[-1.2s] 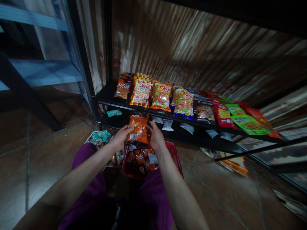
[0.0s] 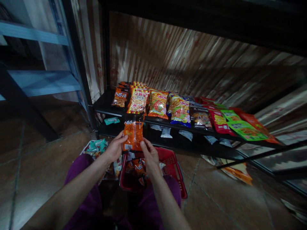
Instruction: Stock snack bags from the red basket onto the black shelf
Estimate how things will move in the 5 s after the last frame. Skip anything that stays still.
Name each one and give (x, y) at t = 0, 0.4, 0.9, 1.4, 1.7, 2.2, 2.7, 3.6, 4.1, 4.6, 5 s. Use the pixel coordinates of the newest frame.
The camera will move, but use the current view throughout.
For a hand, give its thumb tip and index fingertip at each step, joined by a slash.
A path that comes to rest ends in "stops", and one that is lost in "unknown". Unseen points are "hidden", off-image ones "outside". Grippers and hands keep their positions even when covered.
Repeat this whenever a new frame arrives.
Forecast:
orange snack bag: (133, 134) (134, 136) (136, 138) (133, 134) (134, 132) (134, 134) (139, 136) (125, 126) (117, 110) (119, 98) (120, 98)
left hand: (129, 136)/(130, 129) (131, 137)/(132, 132) (135, 140)/(135, 133) (135, 137)/(134, 132) (134, 137)/(134, 132) (132, 134)/(133, 133) (133, 136)/(136, 135) (120, 128)/(124, 127) (114, 113)/(116, 112) (116, 102)/(116, 101) (117, 101)/(117, 101)
right hand: (142, 142)/(141, 137) (143, 140)/(141, 138) (147, 139)/(146, 135) (141, 143)/(140, 133) (137, 144)/(141, 132) (128, 148)/(141, 133) (134, 144)/(140, 136) (128, 127)/(127, 127) (118, 115)/(120, 112) (120, 103)/(123, 100) (120, 103)/(123, 99)

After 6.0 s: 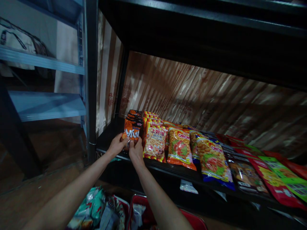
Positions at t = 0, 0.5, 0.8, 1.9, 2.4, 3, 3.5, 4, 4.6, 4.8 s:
left hand: (129, 138)/(128, 137) (129, 137)/(128, 135) (129, 137)/(125, 130) (125, 110)/(131, 111) (126, 109)/(132, 111) (129, 108)/(135, 111) unknown
right hand: (132, 140)/(137, 135) (133, 139)/(139, 134) (133, 139)/(141, 133) (135, 140)/(141, 133) (135, 139)/(141, 133) (134, 139)/(141, 133) (134, 139)/(141, 133) (134, 139)/(140, 133) (132, 140)/(139, 132) (130, 131)/(134, 122)

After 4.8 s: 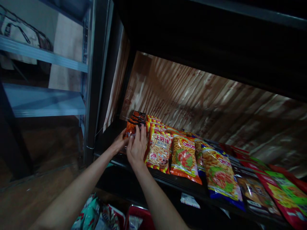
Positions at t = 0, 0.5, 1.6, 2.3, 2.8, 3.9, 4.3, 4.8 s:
orange snack bag: (132, 134) (132, 142) (133, 142) (133, 141) (133, 145) (134, 138) (133, 137) (132, 136)
right hand: (133, 137)/(137, 127) (133, 119)/(135, 122) (140, 118)/(139, 116) (139, 111)/(139, 113) (131, 125)/(132, 123) (128, 151)/(133, 139) (131, 144)/(136, 135) (136, 132)/(145, 128)

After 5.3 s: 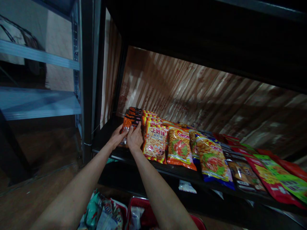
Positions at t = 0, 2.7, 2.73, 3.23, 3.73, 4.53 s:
left hand: (129, 129)/(127, 123) (147, 228)/(155, 214) outside/(156, 216) outside outside outside

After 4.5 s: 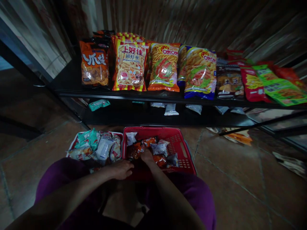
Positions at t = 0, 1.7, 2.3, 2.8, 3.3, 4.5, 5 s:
orange snack bag: hidden (141, 138) (132, 129) (135, 128) (138, 128) (138, 134) (135, 132)
left hand: (131, 173)/(135, 170) (133, 146)/(132, 136) (127, 138)/(128, 131) (128, 136)/(129, 130) (131, 138)/(132, 131) (134, 137)/(135, 133) (131, 134)/(132, 131)

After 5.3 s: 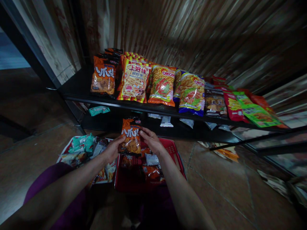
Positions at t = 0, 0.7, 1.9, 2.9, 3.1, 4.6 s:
orange snack bag: (130, 136) (133, 139) (128, 146) (127, 144) (125, 146) (125, 132)
left hand: (128, 137)/(130, 136) (130, 142)/(131, 138) (121, 129)/(117, 129) (120, 127)/(118, 127) (120, 127)/(117, 128) (125, 133)/(126, 135)
right hand: (140, 132)/(139, 128) (141, 130)/(139, 131) (130, 138)/(128, 136) (129, 143)/(127, 141) (131, 139)/(128, 137) (140, 138)/(140, 142)

